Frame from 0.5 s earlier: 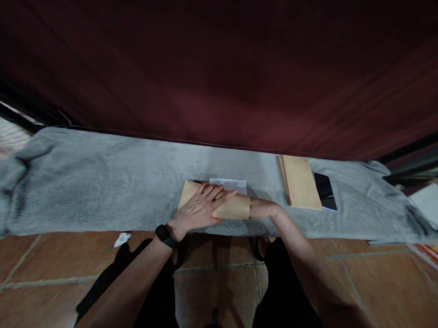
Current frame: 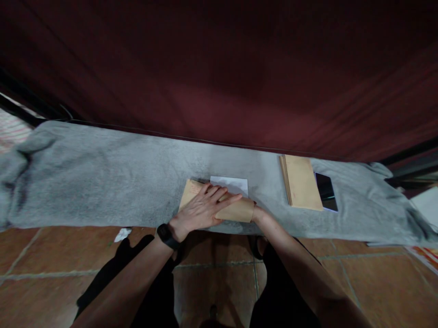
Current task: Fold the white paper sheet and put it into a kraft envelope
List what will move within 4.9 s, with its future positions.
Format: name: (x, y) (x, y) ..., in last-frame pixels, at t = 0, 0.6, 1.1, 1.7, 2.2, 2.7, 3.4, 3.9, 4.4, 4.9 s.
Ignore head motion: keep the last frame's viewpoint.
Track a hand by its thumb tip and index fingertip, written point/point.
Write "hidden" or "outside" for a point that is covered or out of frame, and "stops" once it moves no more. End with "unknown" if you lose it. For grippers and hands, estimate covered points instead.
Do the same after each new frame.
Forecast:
kraft envelope: (216, 202) (212, 192) (192, 176) (190, 182) (189, 183) (191, 182) (198, 184) (208, 188) (210, 190) (218, 181)
folded white paper sheet: (229, 186) (229, 186) (228, 191) (248, 173) (242, 178) (242, 176) (242, 178) (248, 185) (246, 183) hidden
left hand: (222, 217)/(240, 197) (210, 203)/(222, 178) (188, 190)/(186, 159) (187, 195)/(191, 165) (188, 197)/(192, 166) (190, 197)/(193, 166) (196, 198)/(201, 167) (204, 203)/(212, 172) (207, 204)/(216, 175) (211, 198)/(216, 170)
right hand: (208, 210)/(204, 187) (235, 197)/(231, 195) (235, 193)/(245, 188) (258, 173)/(263, 175) (254, 175)/(254, 179) (253, 176)/(250, 179) (248, 178)/(245, 180) (241, 179)/(237, 182) (235, 186)/(236, 187) (242, 184)/(240, 183)

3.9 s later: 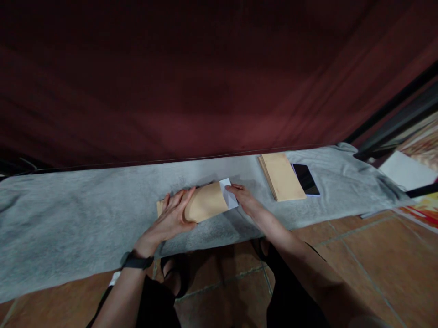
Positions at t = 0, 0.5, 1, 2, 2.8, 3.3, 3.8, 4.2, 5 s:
kraft envelope: (194, 206) (197, 207) (202, 196) (206, 187) stops
left hand: (194, 222)/(194, 188) (197, 222)/(199, 190) (199, 215)/(198, 187) (217, 214)/(218, 198) (210, 214)/(214, 210) (208, 213)/(208, 198) (212, 176)/(209, 166) (213, 183)/(212, 173) (220, 210)/(222, 198)
right hand: (225, 188)/(222, 192) (221, 197)/(222, 197) (226, 193)/(225, 192) (220, 205)/(222, 205) (220, 210)/(213, 205) (219, 212)/(215, 197) (216, 213)/(215, 197) (221, 208)/(215, 198) (225, 206)/(219, 195)

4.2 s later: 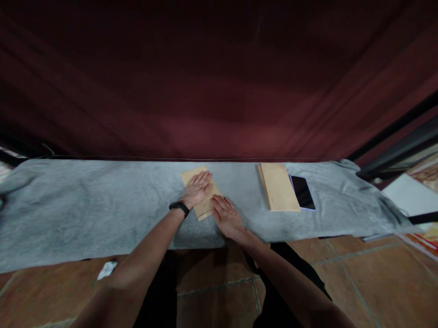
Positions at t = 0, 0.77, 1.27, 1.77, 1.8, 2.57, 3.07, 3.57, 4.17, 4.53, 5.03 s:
kraft envelope: (203, 191) (202, 191) (201, 190) (201, 190) (200, 191) (212, 184) (213, 195) (211, 192) (215, 192) (214, 194) (212, 194)
left hand: (210, 185)/(211, 176) (213, 212)/(217, 202) (205, 212)/(206, 199) (202, 214)/(194, 197) (202, 214)/(193, 196) (204, 210)/(204, 193) (205, 220)/(217, 211) (208, 230)/(216, 217) (214, 233)/(220, 218) (214, 233)/(219, 218) (210, 242)/(216, 223)
right hand: (214, 211)/(210, 201) (218, 209)/(214, 198) (210, 209)/(208, 197) (221, 195)/(224, 184) (221, 197)/(224, 185) (219, 206)/(214, 206) (216, 217)/(205, 220) (209, 208)/(206, 199) (209, 177)/(207, 169) (205, 187)/(202, 178) (202, 209)/(200, 198)

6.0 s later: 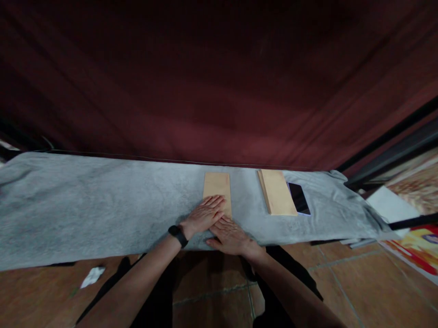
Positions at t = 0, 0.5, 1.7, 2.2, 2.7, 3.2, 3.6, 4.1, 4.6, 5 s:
kraft envelope: (217, 197) (217, 197) (217, 196) (216, 197) (216, 196) (213, 190) (216, 186) (225, 200) (224, 204) (224, 204)
left hand: (222, 213)/(226, 201) (227, 187)/(228, 177) (225, 220)/(232, 204) (231, 225)/(233, 209) (221, 223)/(228, 214) (214, 213)/(221, 203) (208, 190)/(212, 191) (217, 212)/(208, 197) (219, 220)/(218, 207) (232, 242)/(238, 225)
right hand: (206, 244)/(204, 225) (208, 248)/(202, 223) (225, 218)/(222, 230) (234, 200)/(230, 198) (231, 200)/(229, 204) (230, 199)/(228, 203) (236, 189)/(233, 189) (233, 197)/(233, 196) (224, 202)/(222, 193) (226, 200)/(224, 190)

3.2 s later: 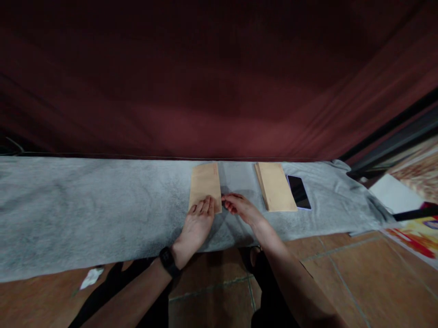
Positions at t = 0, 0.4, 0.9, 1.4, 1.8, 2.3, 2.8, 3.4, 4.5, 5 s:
kraft envelope: (205, 189) (207, 185) (219, 199) stops
left hand: (207, 214)/(215, 202) (196, 192)/(202, 191) (209, 213)/(200, 196) (212, 221)/(211, 207) (227, 244)/(233, 224) (226, 247)/(233, 228) (226, 248)/(231, 229) (226, 255)/(233, 231) (216, 222)/(217, 206) (214, 214)/(217, 199)
right hand: (224, 198)/(222, 201) (230, 187)/(227, 187) (228, 195)/(227, 193) (218, 201)/(216, 190) (220, 198)/(218, 187) (215, 188)/(214, 178) (208, 206)/(204, 196) (216, 200)/(214, 188) (215, 214)/(216, 199) (215, 231)/(216, 212)

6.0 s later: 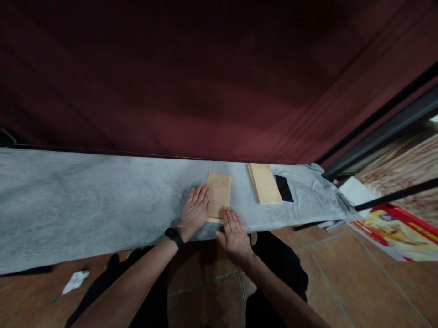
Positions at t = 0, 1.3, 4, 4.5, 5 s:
kraft envelope: (218, 196) (218, 197) (236, 204) (233, 201) (241, 198)
left hand: (210, 203)/(211, 190) (228, 188)/(231, 179) (226, 210)/(221, 202) (237, 198)/(236, 188) (221, 211)/(221, 199)
right hand: (217, 233)/(222, 214) (209, 237)/(215, 216) (245, 219)/(247, 222) (242, 215)/(243, 222) (249, 211)/(246, 219)

